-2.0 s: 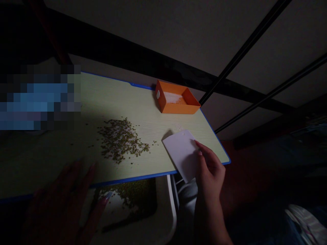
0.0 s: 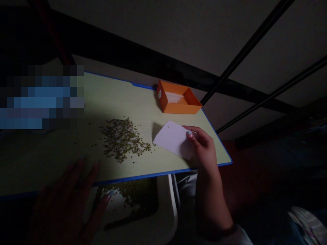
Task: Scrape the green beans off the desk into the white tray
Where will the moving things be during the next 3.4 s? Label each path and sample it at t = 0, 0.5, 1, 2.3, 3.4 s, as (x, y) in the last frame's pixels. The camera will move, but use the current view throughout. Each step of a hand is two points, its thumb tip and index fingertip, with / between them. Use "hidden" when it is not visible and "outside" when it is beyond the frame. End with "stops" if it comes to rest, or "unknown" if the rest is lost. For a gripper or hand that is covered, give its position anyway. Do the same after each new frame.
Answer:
white plastic scraper: (175, 140) (174, 146) (176, 148) (163, 164) (198, 157)
left hand: (101, 196)/(97, 168) (101, 194)/(98, 166) (101, 195)/(96, 167) (101, 195)/(98, 166) (110, 184)/(98, 164)
right hand: (187, 133)/(184, 129) (187, 138)/(183, 135) (188, 140)/(184, 136) (177, 152)/(171, 149) (214, 152)/(212, 145)

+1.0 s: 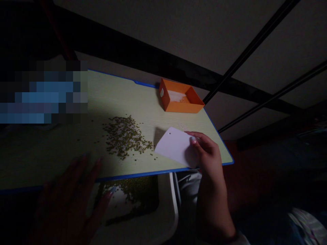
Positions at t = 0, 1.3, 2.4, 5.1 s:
white plastic scraper: (177, 146) (165, 162) (200, 155) (176, 140)
left hand: (103, 191)/(99, 163) (103, 191)/(100, 163) (111, 181)/(100, 160) unknown
right hand: (190, 138)/(186, 135) (179, 150)/(173, 147) (216, 151)/(214, 144) (185, 155)/(175, 137)

